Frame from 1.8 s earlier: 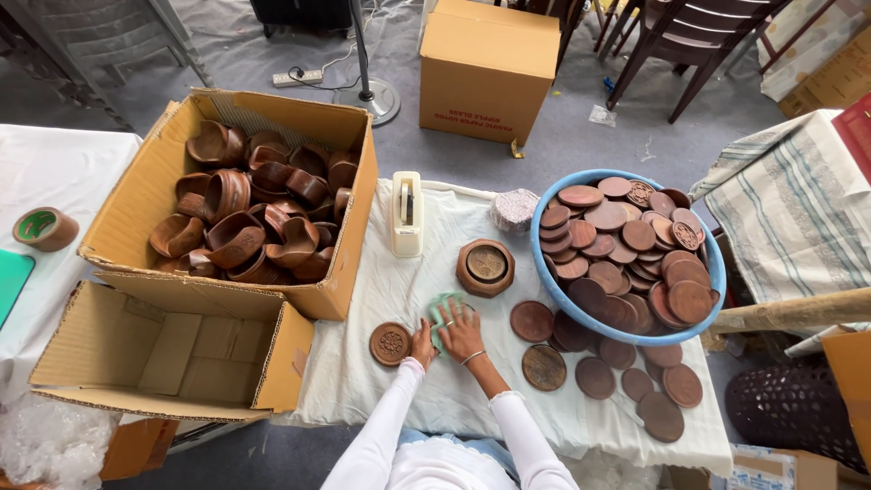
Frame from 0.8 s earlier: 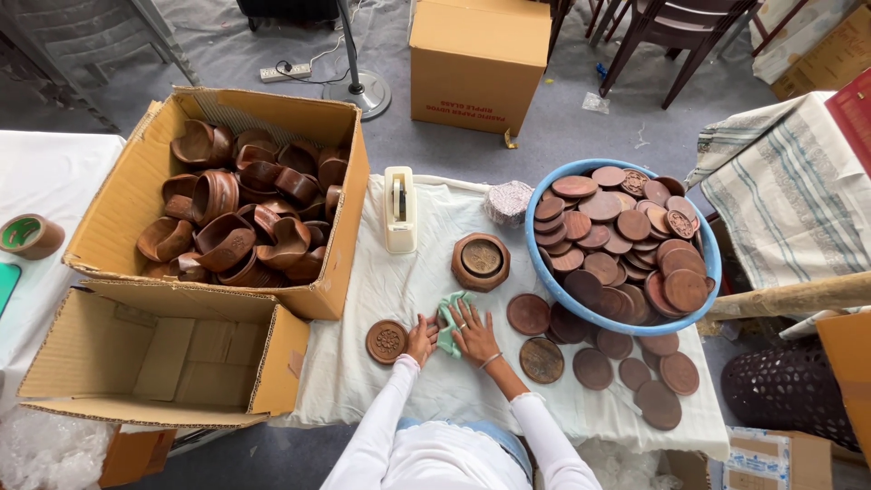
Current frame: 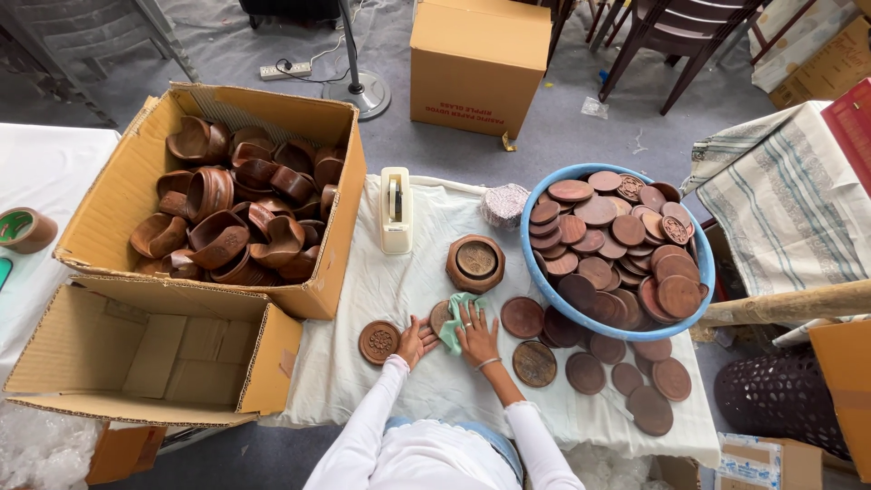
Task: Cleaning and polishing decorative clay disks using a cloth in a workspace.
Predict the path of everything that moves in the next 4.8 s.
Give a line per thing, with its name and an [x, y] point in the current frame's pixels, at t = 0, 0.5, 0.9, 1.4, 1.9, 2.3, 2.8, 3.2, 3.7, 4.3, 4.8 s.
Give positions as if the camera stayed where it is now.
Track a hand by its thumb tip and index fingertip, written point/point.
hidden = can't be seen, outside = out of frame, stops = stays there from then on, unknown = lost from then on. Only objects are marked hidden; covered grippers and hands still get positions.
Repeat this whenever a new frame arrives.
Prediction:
green cloth: [457, 318] [432, 332] [444, 311] [444, 333] [425, 323] [453, 308] [443, 335] [443, 310] [445, 310] [449, 350] [452, 298]
left hand: [412, 312]/[432, 315] [411, 310]/[423, 311] [407, 312]/[428, 315] [408, 314]/[432, 315] [407, 312]/[422, 314] [410, 312]/[432, 314] [409, 314]/[433, 314] [410, 313]/[428, 314] [412, 313]/[431, 314] [430, 317]/[434, 316] [439, 312]/[438, 302]
right hand: [456, 328]/[461, 303] [431, 341]/[424, 316] [441, 317]/[451, 294] [443, 346]/[444, 317] [422, 334]/[422, 306] [451, 320]/[456, 294] [448, 337]/[447, 311] [442, 316]/[445, 291] [445, 319]/[453, 293] [459, 333]/[459, 346] [458, 292]/[468, 278]

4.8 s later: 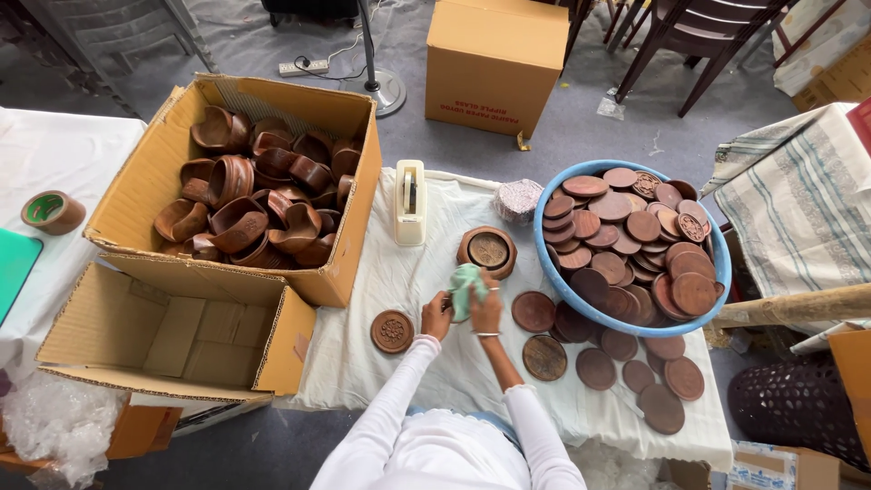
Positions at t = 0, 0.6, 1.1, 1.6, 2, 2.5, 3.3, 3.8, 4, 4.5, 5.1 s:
green cloth: [465, 289] [456, 300] [451, 294] [450, 286] [468, 305] [444, 299] [448, 299] [442, 287] [448, 289] stops
plain brown disk: [450, 302] [443, 306] [444, 311] [450, 309] [454, 308] [445, 319] stops
left hand: [451, 303]/[451, 293] [441, 308]/[438, 301] [444, 312]/[445, 304] [443, 314]/[445, 304] [448, 314]/[442, 305] [447, 322]/[441, 319] [448, 321]/[443, 310] [445, 312]/[441, 310] [440, 314]/[439, 303] stops
right hand: [472, 283]/[482, 270] [448, 300]/[458, 281] [446, 306]/[446, 282] [452, 307]/[445, 286] [471, 302]/[474, 289] [442, 317]/[437, 294] [453, 304]/[448, 294] [448, 313]/[438, 292] [450, 308]/[443, 288] [451, 305]/[446, 290] [454, 300]/[453, 285]

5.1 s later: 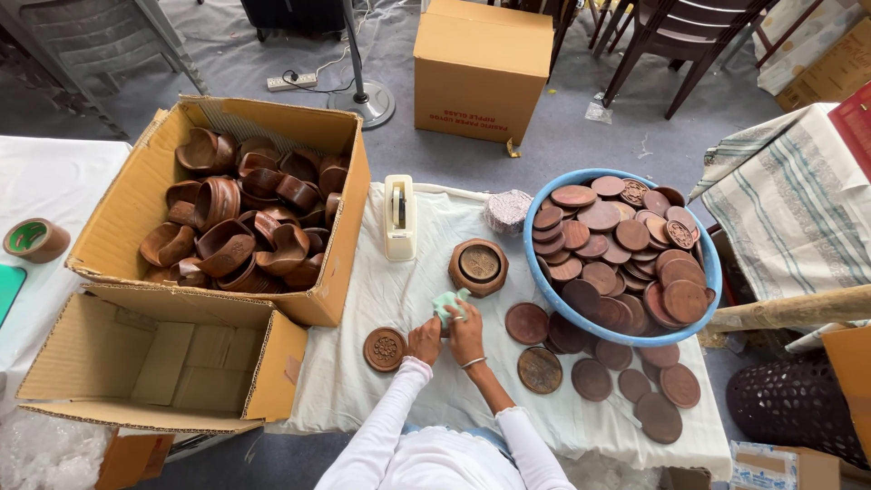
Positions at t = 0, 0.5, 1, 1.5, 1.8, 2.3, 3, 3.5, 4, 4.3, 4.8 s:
green cloth: [448, 304] [464, 316] [447, 336] [444, 322] [461, 322] [459, 323] [457, 310] [454, 316] [471, 306] [443, 323] [451, 325]
plain brown disk: [444, 328] [448, 323] [442, 336] [448, 338] [452, 339] [448, 327] [451, 331] [452, 332] [457, 324] [464, 320] [468, 323]
left hand: [436, 329]/[438, 323] [441, 329]/[434, 318] [433, 310]/[457, 315] [443, 315]/[444, 302] [444, 321]/[451, 310] [434, 306]/[452, 304] [425, 312]/[454, 307] [417, 313]/[455, 309] [416, 307]/[458, 304] [410, 302]/[454, 300] [408, 308]/[456, 303]
right hand: [452, 316]/[451, 301] [467, 322]/[469, 309] [444, 325]/[447, 320] [445, 331]/[449, 315] [464, 325]/[460, 305] [460, 323]/[470, 306] [454, 315]/[461, 293] [458, 319]/[466, 298] [463, 319]/[474, 298] [442, 335]/[441, 309] [449, 337]/[449, 310]

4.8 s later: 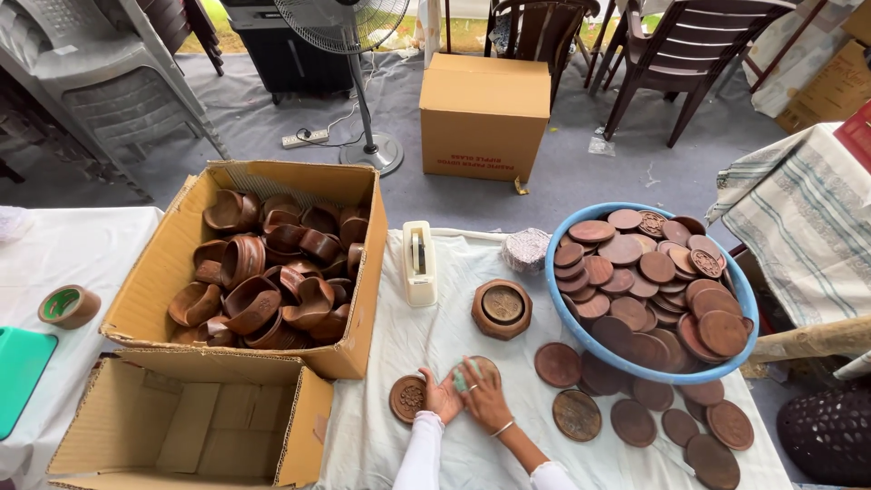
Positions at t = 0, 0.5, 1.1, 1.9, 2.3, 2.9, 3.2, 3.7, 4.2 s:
green cloth: [463, 378] [456, 386] [461, 376] [460, 368] [472, 367] [476, 362] [458, 374] [442, 368] [459, 365]
plain brown disk: [480, 376] [477, 378] [461, 380] [459, 378] [459, 378] [461, 380] [458, 379] stops
right hand: [462, 391]/[459, 363] [457, 394]/[455, 367] [461, 387]/[463, 361] [456, 382]/[463, 353] [464, 377]/[474, 350] [465, 374]/[475, 348] [454, 388]/[461, 356] [432, 388]/[443, 351] [453, 373]/[462, 347]

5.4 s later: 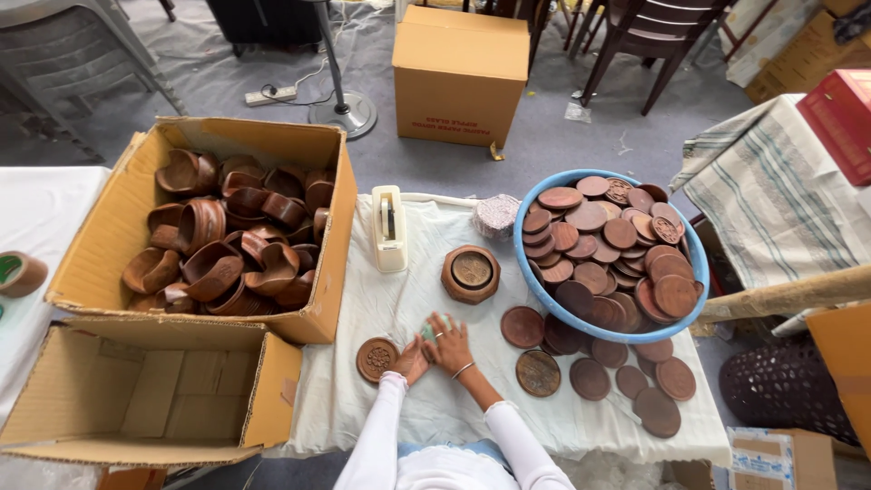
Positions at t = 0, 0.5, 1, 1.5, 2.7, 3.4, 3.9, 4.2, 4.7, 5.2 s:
green cloth: [430, 331] [462, 318] [447, 330] [438, 336] [461, 344] [466, 334] [464, 338] [462, 332] [458, 343] [451, 345]
plain brown disk: [434, 343] [446, 337] [440, 341] [434, 346] [483, 270] stops
brown disk with floral carving: [378, 359] [378, 359] [378, 359] [378, 359] [378, 359] [378, 359] [378, 359] [378, 359] [417, 345] [454, 340]
left hand: [419, 326]/[438, 322] [449, 336]/[447, 323] [442, 341]/[440, 329] [442, 345]/[439, 337] [471, 285]/[483, 269] [485, 287]/[490, 264] [494, 295]/[485, 258] [430, 342]/[409, 315] [440, 348]/[420, 322] [424, 329]/[454, 323]
right hand: [425, 342]/[428, 316] [459, 325]/[462, 304] [447, 333]/[444, 317] [444, 342]/[435, 327] [463, 344]/[462, 323] [464, 340]/[465, 320] [464, 340]/[466, 320] [465, 344]/[461, 323] [462, 344]/[459, 328] [440, 358]/[430, 338]

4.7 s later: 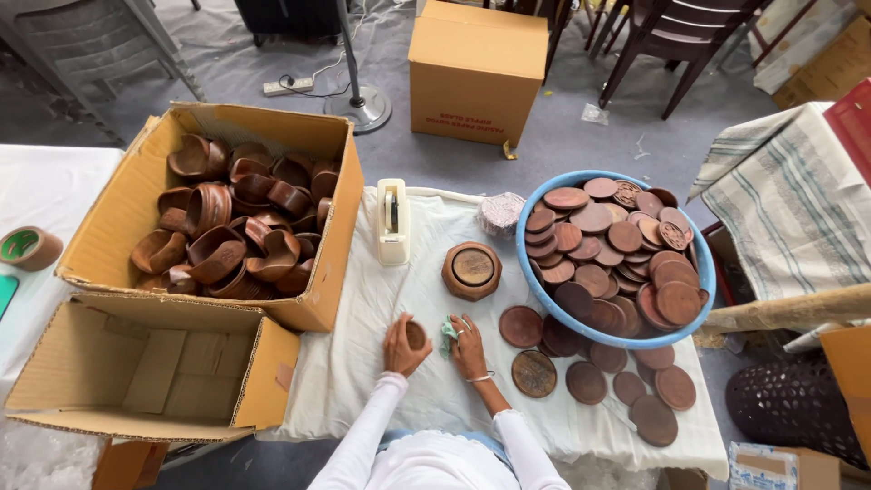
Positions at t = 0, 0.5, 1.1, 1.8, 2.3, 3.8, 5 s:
green cloth: [448, 335] [440, 337] [431, 339] [435, 330] [438, 315] [429, 327] hidden
brown disk with floral carving: [410, 336] [448, 334] [448, 336] [450, 329] [451, 327] [426, 332] [428, 330]
left hand: [429, 339]/[411, 313] [416, 321]/[446, 317] [403, 327]/[436, 320] [402, 313]/[444, 313] [404, 310]/[446, 309] [386, 312]/[427, 308] [383, 314]/[417, 310]
right hand: [451, 337]/[450, 320] [428, 349]/[419, 329] [427, 350]/[422, 326] [433, 338]/[431, 315] [432, 326]/[434, 303] [422, 347]/[423, 320] [402, 321]/[402, 310]

